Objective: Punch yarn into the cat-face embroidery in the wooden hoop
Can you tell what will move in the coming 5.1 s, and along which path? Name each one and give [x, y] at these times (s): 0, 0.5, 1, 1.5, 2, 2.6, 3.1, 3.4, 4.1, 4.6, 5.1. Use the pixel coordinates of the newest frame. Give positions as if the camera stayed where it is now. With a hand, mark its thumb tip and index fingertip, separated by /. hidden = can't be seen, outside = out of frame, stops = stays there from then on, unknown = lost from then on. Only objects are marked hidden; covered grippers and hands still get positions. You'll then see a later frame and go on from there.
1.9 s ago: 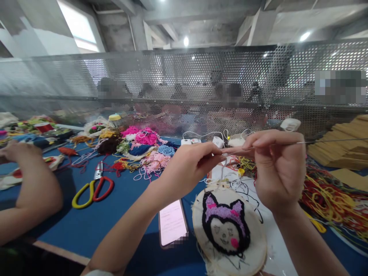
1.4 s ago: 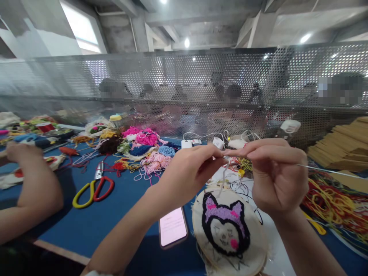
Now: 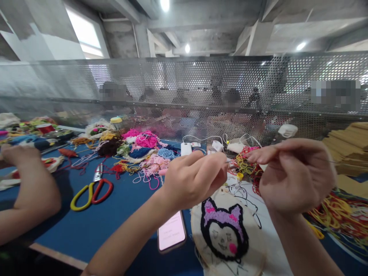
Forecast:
white yarn strand: [221, 192] [227, 190] [232, 182] [230, 185] [230, 185] [231, 182] [231, 183] [231, 186] [231, 184] [238, 178] [245, 161]
thin wire threader: [282, 159] [270, 159] [263, 158] [274, 167] [276, 165] [284, 179] [300, 197] [290, 185] [286, 182] [286, 177] [288, 161]
left hand: [221, 166]/[223, 164] [229, 175]/[228, 174] [229, 172]/[226, 172] [229, 175]/[227, 175] [228, 175]/[230, 176] [229, 172]/[229, 169] [229, 174]/[231, 169] [229, 174]/[229, 168] [228, 173]/[227, 165] [229, 179]/[231, 171] [227, 182]/[235, 170]
right hand: [280, 152]/[282, 148] [233, 168]/[243, 167] [232, 166]/[248, 166] [234, 161]/[256, 162] [238, 157]/[258, 160] [247, 165]/[270, 168] [241, 171]/[267, 177] [246, 173]/[278, 185] [243, 169]/[269, 180] [250, 160]/[273, 170] [255, 148]/[277, 154]

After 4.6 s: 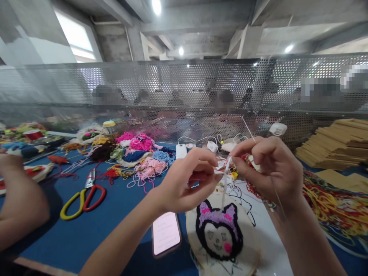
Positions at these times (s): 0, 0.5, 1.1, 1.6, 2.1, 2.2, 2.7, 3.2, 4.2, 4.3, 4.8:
pink punch needle: [201, 177] [203, 177] [201, 173] [191, 162] [185, 157] [183, 156] [181, 169] [172, 162] [173, 155] [185, 164] [189, 164]
white yarn strand: [225, 178] [232, 161] [232, 157] [218, 155] [207, 159] [205, 161] [211, 158] [205, 155] [200, 144] [185, 181] [182, 191]
thin wire threader: [269, 175] [271, 159] [251, 140] [262, 176] [226, 156] [227, 152] [225, 151] [238, 144] [248, 137] [228, 147] [237, 176]
left hand: [217, 179]/[217, 171] [216, 182]/[222, 171] [214, 177]/[222, 164] [200, 162]/[207, 162] [196, 159]/[201, 161] [195, 160]/[200, 161] [196, 164]/[203, 165] [188, 153]/[192, 156] [181, 144]/[184, 147] [193, 156]/[194, 161] [207, 159]/[206, 166]
right hand: [236, 160]/[257, 169] [242, 148]/[261, 153] [243, 141]/[254, 140] [226, 152]/[237, 148] [221, 141]/[226, 155] [223, 137]/[227, 155] [223, 139]/[230, 156] [235, 135]/[239, 148] [261, 129]/[244, 135] [230, 137]/[220, 146] [200, 166]/[214, 164]

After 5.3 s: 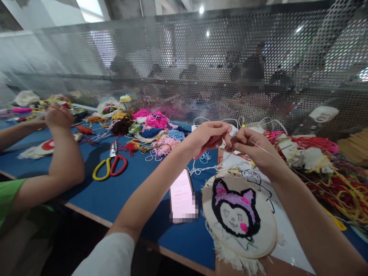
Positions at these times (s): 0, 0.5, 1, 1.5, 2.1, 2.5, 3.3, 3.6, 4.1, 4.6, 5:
pink punch needle: [219, 143] [189, 137] [176, 129] [163, 124] [160, 122] [159, 123] [162, 132] [164, 133] [174, 131] [186, 134] [186, 131]
white yarn strand: [201, 169] [211, 128] [197, 121] [188, 117] [189, 119] [189, 120] [193, 167] [195, 167] [197, 169] [191, 157] [191, 157]
thin wire threader: [270, 155] [276, 160] [280, 164] [281, 159] hidden hidden hidden hidden hidden hidden hidden
left hand: [230, 128]/[230, 134] [199, 105]/[200, 109] [176, 99]/[176, 100] [159, 99]/[158, 99] [156, 106]/[156, 104] [155, 107]/[155, 105] [181, 113]/[188, 110] [185, 116]/[193, 114] [192, 116]/[196, 109] [200, 113]/[195, 101] [200, 111]/[195, 97]
right hand: [231, 144]/[247, 144] [225, 146]/[241, 145] [223, 148]/[238, 146] [230, 143]/[245, 143] [238, 140]/[249, 141] [240, 139]/[251, 141] [236, 140]/[235, 152] [237, 149]/[246, 160] [234, 147]/[239, 156] [225, 152]/[232, 162] [224, 153]/[232, 163]

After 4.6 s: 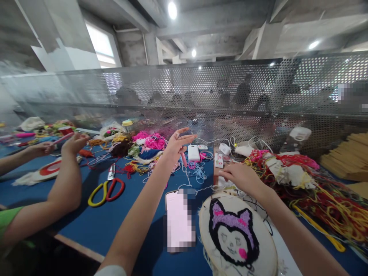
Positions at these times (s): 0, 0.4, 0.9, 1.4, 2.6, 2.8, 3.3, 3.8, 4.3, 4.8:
pink punch needle: [183, 156] [182, 154] [182, 152] [173, 145] [231, 178] hidden hidden hidden [241, 178] [240, 171]
white yarn strand: [187, 178] [187, 178] [186, 176] [185, 172] [224, 168] [226, 170] [237, 166] [242, 168] [255, 181] [251, 169]
left hand: [194, 139]/[190, 128] [194, 138]/[189, 126] [191, 134]/[182, 122] [173, 125]/[163, 118] [246, 167]/[251, 180] [247, 169]/[253, 180] [249, 175]/[250, 188] [252, 176]/[249, 191] [249, 178]/[251, 189] [247, 170]/[249, 183]
right hand: [219, 172]/[227, 181] [219, 173]/[226, 183] [217, 171]/[223, 181] [217, 172]/[222, 180] [246, 157]/[240, 157] [249, 157]/[242, 159] [254, 158]/[249, 161] [257, 157]/[254, 162] [297, 140]/[290, 142] [279, 153]/[284, 165]

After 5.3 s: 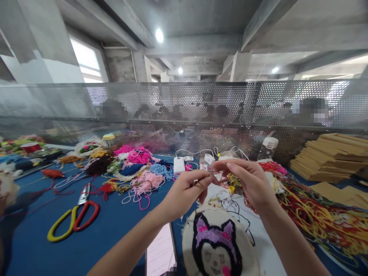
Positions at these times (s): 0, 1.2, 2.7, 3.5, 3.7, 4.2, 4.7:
pink punch needle: [206, 184] [196, 177] [169, 185] [181, 183] [187, 178] [204, 188] [168, 193]
white yarn strand: [210, 176] [188, 201] [174, 157] [177, 161] [188, 163] [206, 208] [196, 210]
left hand: [214, 178]/[222, 185] [200, 167]/[206, 170] [183, 163]/[191, 153] [185, 182]/[195, 149] [191, 182]/[197, 148] [212, 184]/[201, 154] [165, 185]/[166, 176]
right hand: [228, 164]/[217, 165] [220, 166]/[222, 170] [222, 162]/[218, 161] [196, 180]/[194, 189] [186, 191]/[189, 199] [203, 198]/[204, 208] [219, 221]/[219, 227]

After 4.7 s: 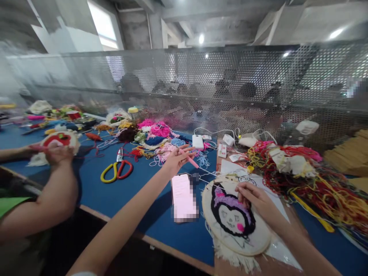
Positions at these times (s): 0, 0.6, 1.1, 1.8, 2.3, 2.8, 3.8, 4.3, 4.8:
pink punch needle: [190, 159] [189, 166] [180, 153] [169, 147] [185, 158] [195, 169] [215, 159] [231, 148] [236, 147]
white yarn strand: [216, 176] [211, 187] [202, 172] [200, 151] [227, 151] [206, 181] [193, 157] [199, 152] [203, 153]
left hand: [188, 152]/[188, 145] [188, 158]/[187, 153] [174, 148]/[177, 143] [162, 144]/[163, 138] [181, 152]/[182, 150] [193, 160]/[191, 157] [195, 160]/[196, 164] [195, 161]/[196, 168] [191, 158]/[192, 160]
right hand: [238, 187]/[236, 193] [229, 200]/[229, 206] [218, 193]/[220, 197] [224, 146]/[222, 146] [262, 138]/[260, 144] unknown

